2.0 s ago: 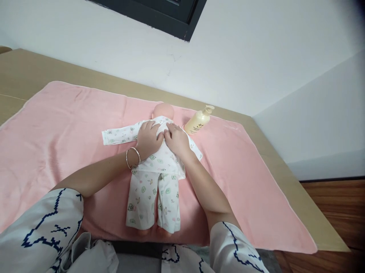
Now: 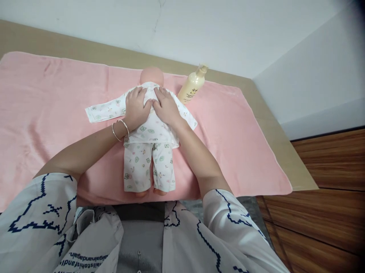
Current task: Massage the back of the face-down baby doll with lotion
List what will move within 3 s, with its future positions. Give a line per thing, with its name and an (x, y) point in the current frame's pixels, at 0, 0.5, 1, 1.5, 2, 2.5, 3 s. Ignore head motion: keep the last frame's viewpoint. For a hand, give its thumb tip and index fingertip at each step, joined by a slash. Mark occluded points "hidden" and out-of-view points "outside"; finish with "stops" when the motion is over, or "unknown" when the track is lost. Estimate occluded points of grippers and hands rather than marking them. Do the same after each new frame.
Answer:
left hand: (153, 98)/(149, 90) (154, 97)/(150, 89) (151, 100)/(151, 93) (148, 95)/(147, 89) (143, 94)/(144, 88) (138, 96)/(140, 84) (139, 97)/(137, 81)
right hand: (151, 97)/(153, 89) (151, 99)/(152, 91) (155, 95)/(155, 88) (152, 98)/(152, 90) (158, 95)/(158, 75) (152, 101)/(151, 89) (152, 104)/(147, 95)

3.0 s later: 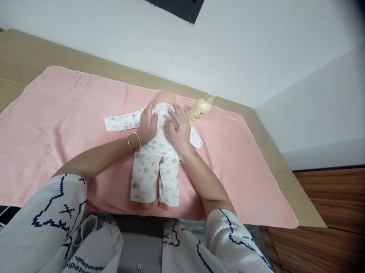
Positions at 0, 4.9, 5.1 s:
right hand: (165, 120)/(162, 112) outside outside/(195, 266)

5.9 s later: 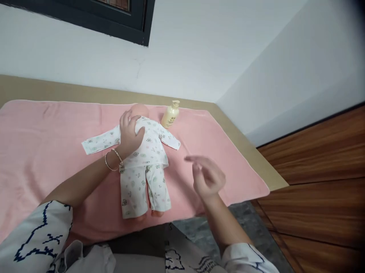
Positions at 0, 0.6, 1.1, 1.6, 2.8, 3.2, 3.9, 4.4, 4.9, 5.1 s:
left hand: (142, 128)/(141, 119) (159, 90)/(168, 95) (150, 95)/(159, 100) (128, 102)/(145, 99) (125, 141)/(150, 114) (128, 116)/(134, 116) (127, 119)/(133, 119) (132, 125)/(135, 121) (130, 125)/(134, 122) (134, 127)/(137, 123)
right hand: (194, 164)/(188, 158) (169, 106)/(170, 98) (165, 107)/(170, 98) (119, 139)/(135, 105) (107, 203)/(130, 145) (128, 130)/(121, 122) (132, 133)/(127, 127) (134, 132)/(131, 125) (133, 135)/(130, 126) (139, 127)/(137, 121)

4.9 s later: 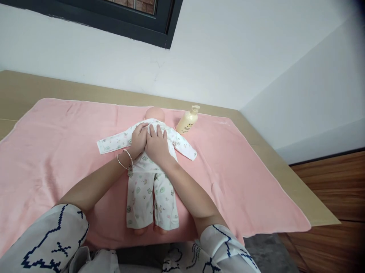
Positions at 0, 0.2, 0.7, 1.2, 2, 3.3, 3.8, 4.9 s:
left hand: (145, 128)/(150, 125) (149, 131)/(152, 126) (151, 131)/(150, 124) (150, 131)/(150, 124) (153, 135)/(152, 126) stops
right hand: (147, 139)/(145, 129) (154, 130)/(152, 124) (156, 135)/(160, 131) (156, 135)/(160, 128) (158, 131)/(159, 131) (157, 137)/(159, 128) (156, 139)/(158, 129) (158, 136)/(158, 129)

